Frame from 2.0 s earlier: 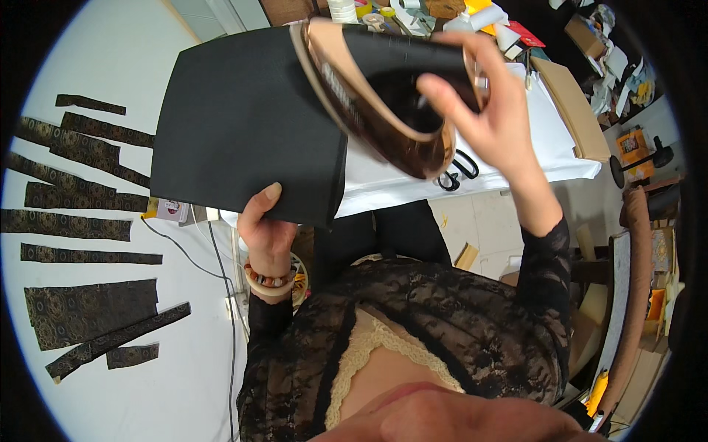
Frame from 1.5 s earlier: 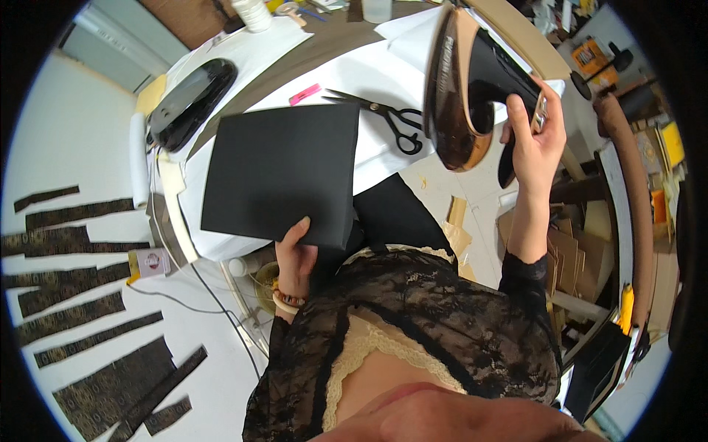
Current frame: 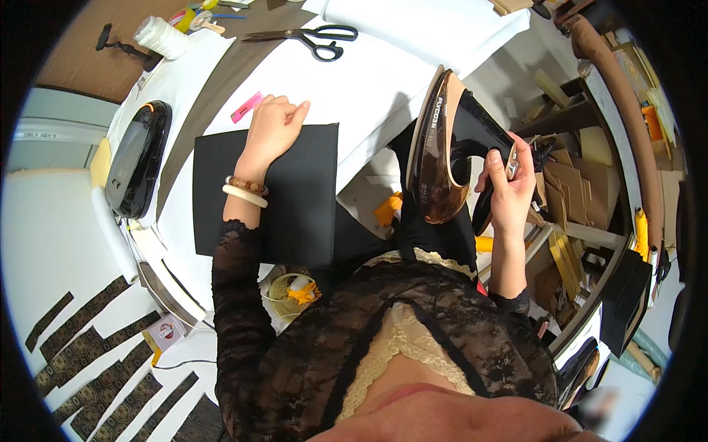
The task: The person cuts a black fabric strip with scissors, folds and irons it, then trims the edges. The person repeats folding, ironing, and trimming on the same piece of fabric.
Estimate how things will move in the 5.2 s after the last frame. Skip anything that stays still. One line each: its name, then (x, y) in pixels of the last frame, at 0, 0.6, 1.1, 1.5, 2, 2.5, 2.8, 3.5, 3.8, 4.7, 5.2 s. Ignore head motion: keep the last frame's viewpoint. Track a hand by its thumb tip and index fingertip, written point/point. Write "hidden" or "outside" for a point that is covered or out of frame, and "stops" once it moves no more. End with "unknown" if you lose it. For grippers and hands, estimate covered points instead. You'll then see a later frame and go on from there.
black and copper cordless iron: (451, 146) (458, 144) (432, 185) (435, 169) (433, 163) (430, 165) (433, 152) (432, 145) (417, 168) (426, 152) (408, 193)
black fabric-covered board with tan back: (268, 193) (297, 181) (334, 167) (339, 157) (339, 155) (343, 156) (344, 158) (339, 162) (341, 162) (339, 167) (340, 170)
left hand: (310, 105)/(289, 121) (363, 96)/(337, 112) (395, 95)/(392, 61) (397, 99)/(398, 70) (397, 99)/(403, 74) (398, 96)/(399, 67) (394, 95)/(397, 66) (363, 109)/(367, 76) (366, 109)/(371, 75) (376, 108)/(367, 72) (379, 109)/(368, 73)
right hand: (490, 149)/(499, 132) (503, 155)/(513, 136) (472, 173)/(467, 164) (465, 153)/(463, 148) (461, 151)/(465, 143) (454, 161)/(464, 145) (461, 143)/(466, 130) (457, 147)/(460, 124) (442, 187)/(444, 154) (447, 159)/(457, 131) (432, 213)/(443, 181)

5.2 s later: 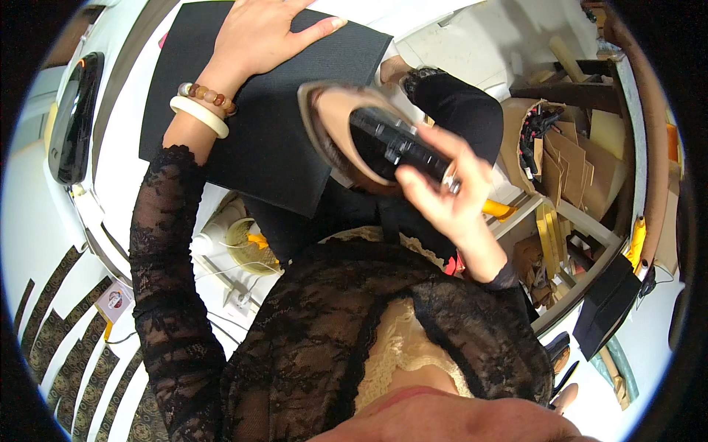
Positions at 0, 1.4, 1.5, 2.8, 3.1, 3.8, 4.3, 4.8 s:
black and copper cordless iron: (365, 138) (412, 108) (413, 108) (391, 141) (412, 121) (550, 84) (372, 71) (383, 40)
black fabric-covered board with tan back: (257, 105) (258, 95) (258, 95) (261, 98) (255, 103) (19, 169) (163, 166) (179, 174)
left hand: (337, 23)/outside (332, 30)/outside (331, 29)/outside (336, 23)/outside (304, 67)/outside unknown
right hand: (399, 172)/(420, 127) (455, 89)/(449, 88) (457, 87)/(450, 87) (447, 115)/(432, 124) (483, 101)/(464, 111) (630, 124)/(598, 110) outside/(425, 19) outside

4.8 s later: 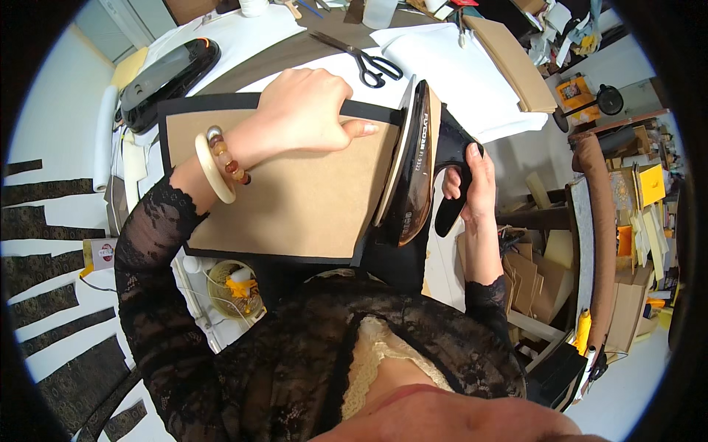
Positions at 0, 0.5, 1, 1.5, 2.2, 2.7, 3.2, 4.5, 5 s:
black and copper cordless iron: (418, 164) (404, 150) (419, 168) (402, 151) (389, 147) (373, 146) (362, 160) (154, 67) (156, 70)
black fabric-covered board with tan back: (282, 182) (275, 169) (272, 174) (271, 175) (270, 174) (264, 172) (261, 177) (254, 172) (245, 172)
left hand: (362, 127)/(327, 105) (332, 107)/(305, 105) (327, 105)/(318, 98) (332, 114)/(325, 120) (323, 115)/(319, 117) (311, 163)/(309, 131) (303, 163)/(301, 126) (286, 188)/(268, 153) (268, 187)/(257, 164)
right hand: (468, 146)/(452, 141) (467, 129)/(446, 137) (437, 139)/(440, 137) (387, 116)/(400, 109) (372, 115)/(388, 109) (358, 116)/(376, 107) (346, 132)/(363, 120) (151, 57)/(136, 51) (159, 56)/(137, 41)

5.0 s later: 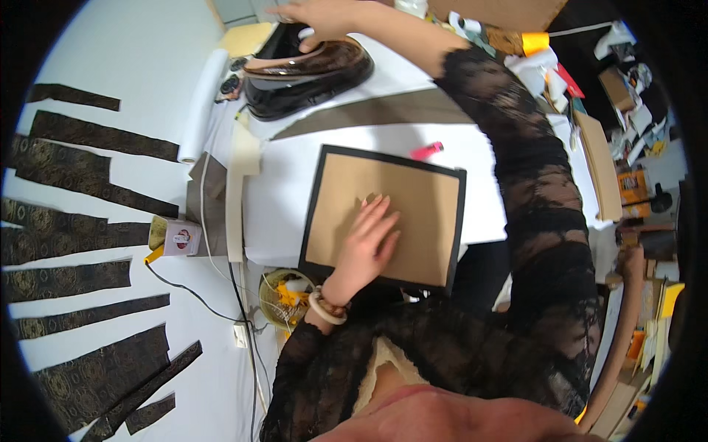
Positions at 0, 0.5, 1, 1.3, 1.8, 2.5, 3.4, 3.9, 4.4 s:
black and copper cordless iron: (301, 57) (321, 51) stops
black fabric-covered board with tan back: (384, 219) (389, 213) (351, 273) (383, 279) (406, 295) (346, 275) (356, 272) (331, 268) (334, 274)
black tailor's scissors: (509, 141) (509, 141) (509, 141) (509, 141) (509, 141) (509, 138) (527, 201) (458, 214) (445, 208)
left hand: (402, 242)/(400, 216) (401, 261)/(414, 249) (380, 280)/(376, 259) (371, 276)/(373, 255) (372, 274)/(368, 255) (340, 265)/(332, 254) (343, 265)/(341, 248) (343, 265)/(333, 250) (352, 263)/(357, 255)
right hand: (310, 43)/(286, 12) (462, 150)/(453, 148) (534, 176)/(494, 172) (538, 178)/(507, 194) (505, 172)/(492, 184) (516, 156)/(518, 151) (521, 256)/(531, 227) (449, 282)/(463, 250) (438, 280)/(451, 245)

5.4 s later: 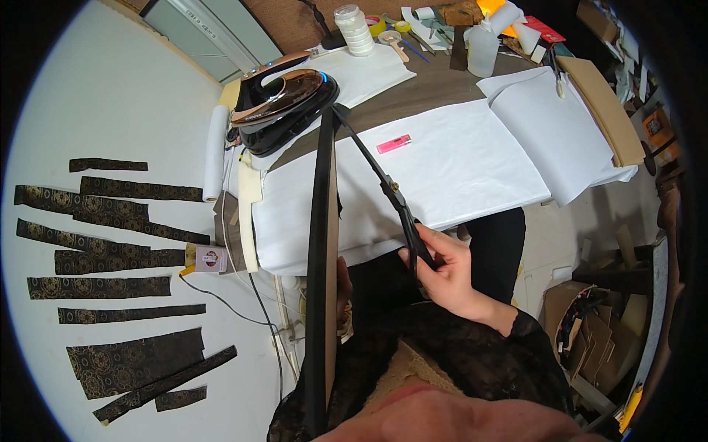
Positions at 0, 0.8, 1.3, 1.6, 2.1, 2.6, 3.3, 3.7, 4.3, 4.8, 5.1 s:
black fabric-covered board with tan back: (322, 271) (318, 265) (256, 241) (254, 248) (273, 249) (281, 248) (344, 286) (360, 287) (343, 280) stops
black tailor's scissors: (394, 192) (453, 179) (470, 185) (466, 169) (463, 168) (463, 168) (489, 166) (510, 221) (498, 229) stops
small black fabric scrap: (342, 112) (395, 104) hidden hidden hidden (447, 129) stops
left hand: (332, 263)/(335, 250) (337, 265)/(325, 256) (327, 263)/(321, 255) (326, 270)/(316, 262) (338, 271)/(333, 264) (342, 272)/(333, 264) (317, 267)/(309, 246) (324, 267)/(330, 243) (328, 267)/(324, 252) (323, 269)/(324, 247) (323, 270)/(322, 251)
right hand: (408, 258)/(409, 224) (459, 238)/(469, 206) (504, 214)/(499, 186) (478, 174)/(470, 163) (441, 137)/(440, 134) (496, 151)/(485, 136) (516, 214)/(521, 191) (511, 282)/(524, 238) (505, 280)/(518, 246) stops

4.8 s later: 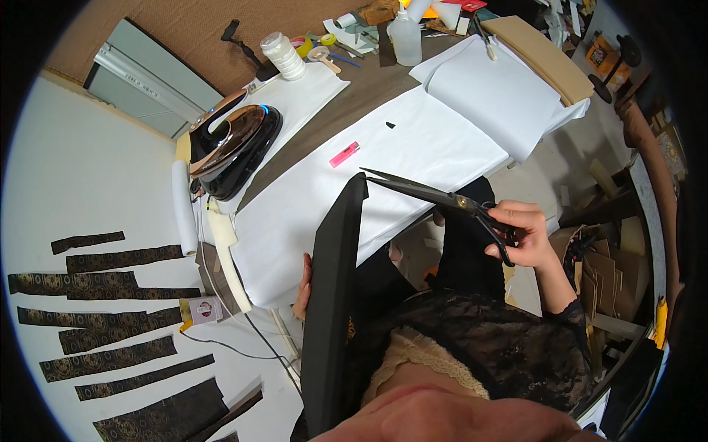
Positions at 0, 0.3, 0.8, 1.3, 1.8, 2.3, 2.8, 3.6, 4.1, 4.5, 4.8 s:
black tailor's scissors: (462, 203) (462, 203) (460, 204) (460, 203) (464, 201) (462, 203) (463, 198) (453, 201) (447, 204) (446, 206) (458, 183)

